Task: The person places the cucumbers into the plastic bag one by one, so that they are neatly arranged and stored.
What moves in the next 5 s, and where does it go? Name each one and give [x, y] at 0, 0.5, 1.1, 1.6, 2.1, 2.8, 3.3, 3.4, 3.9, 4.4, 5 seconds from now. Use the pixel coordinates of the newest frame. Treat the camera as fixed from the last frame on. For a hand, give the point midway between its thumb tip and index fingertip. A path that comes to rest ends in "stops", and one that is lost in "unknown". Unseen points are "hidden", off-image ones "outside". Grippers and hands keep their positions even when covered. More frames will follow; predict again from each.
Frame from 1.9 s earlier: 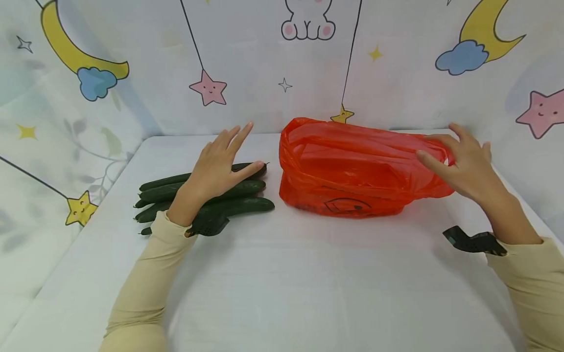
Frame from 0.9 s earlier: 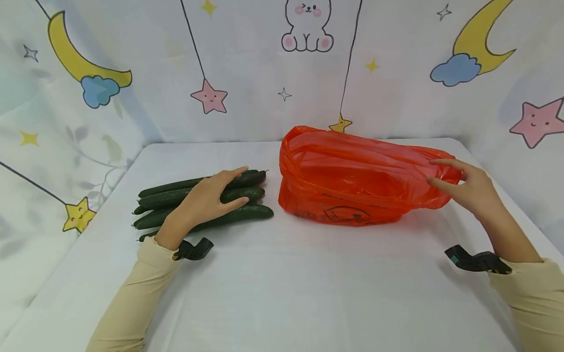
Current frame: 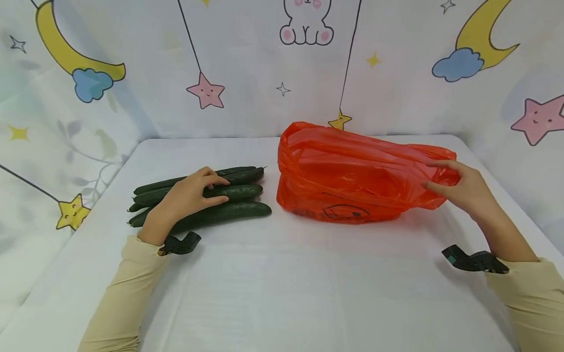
dark green cucumber: [196, 199] [196, 199] [196, 199] [196, 199] [196, 197] [196, 198] [194, 193] [195, 194] [196, 194] [200, 190] [205, 183]
left hand: [228, 193] [225, 196] [225, 195] [224, 195] [224, 194] [227, 192] [224, 189] [225, 189] [230, 188] [236, 186] [239, 180]

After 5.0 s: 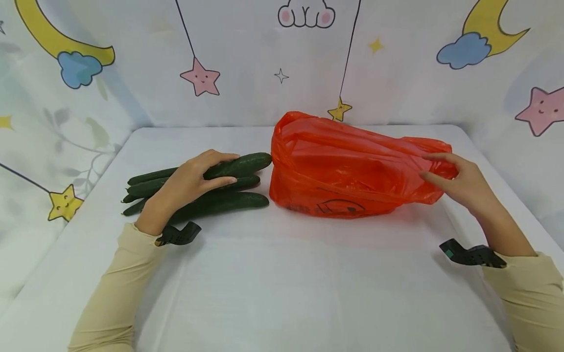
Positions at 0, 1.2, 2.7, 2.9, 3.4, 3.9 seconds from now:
dark green cucumber: [199, 177] [231, 159] [324, 159] [332, 160] [346, 160] [365, 159]
left hand: [235, 173] [271, 158] [366, 169] [374, 171] [390, 174] [406, 174]

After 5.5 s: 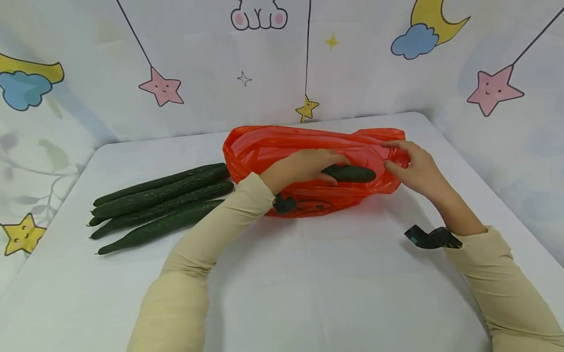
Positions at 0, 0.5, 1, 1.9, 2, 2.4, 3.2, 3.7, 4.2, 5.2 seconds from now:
left hand: [346, 176] [342, 183] [339, 184] [327, 180] [325, 179] [317, 171] [293, 166] [277, 174] [257, 185] [218, 195]

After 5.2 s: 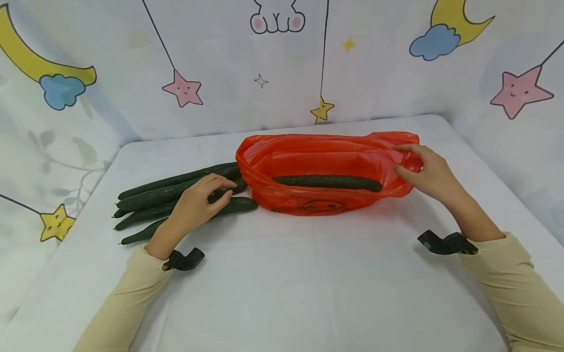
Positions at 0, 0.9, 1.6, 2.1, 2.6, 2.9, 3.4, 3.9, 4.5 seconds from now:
dark green cucumber: [189, 215] [187, 214] [188, 215] [189, 212] [191, 211] [194, 211] [202, 209] [223, 202] [250, 182]
left hand: [234, 192] [228, 208] [214, 212] [216, 210] [219, 209] [222, 210] [231, 211] [251, 207] [278, 187]

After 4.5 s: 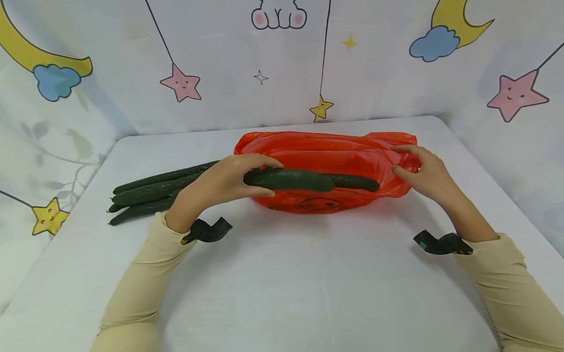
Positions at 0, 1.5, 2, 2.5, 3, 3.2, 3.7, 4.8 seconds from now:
dark green cucumber: [250, 179] [304, 164] [317, 164] [320, 164] [322, 164] [321, 166] [319, 162] [315, 165]
left hand: [277, 185] [333, 167] [344, 168] [347, 168] [348, 169] [347, 169] [343, 165] [340, 166]

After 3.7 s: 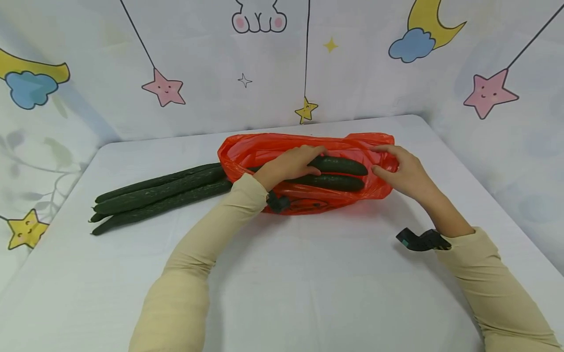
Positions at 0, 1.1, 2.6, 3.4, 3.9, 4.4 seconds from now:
left hand: [327, 165] [325, 167] [312, 170] [288, 159] [266, 156] [239, 158]

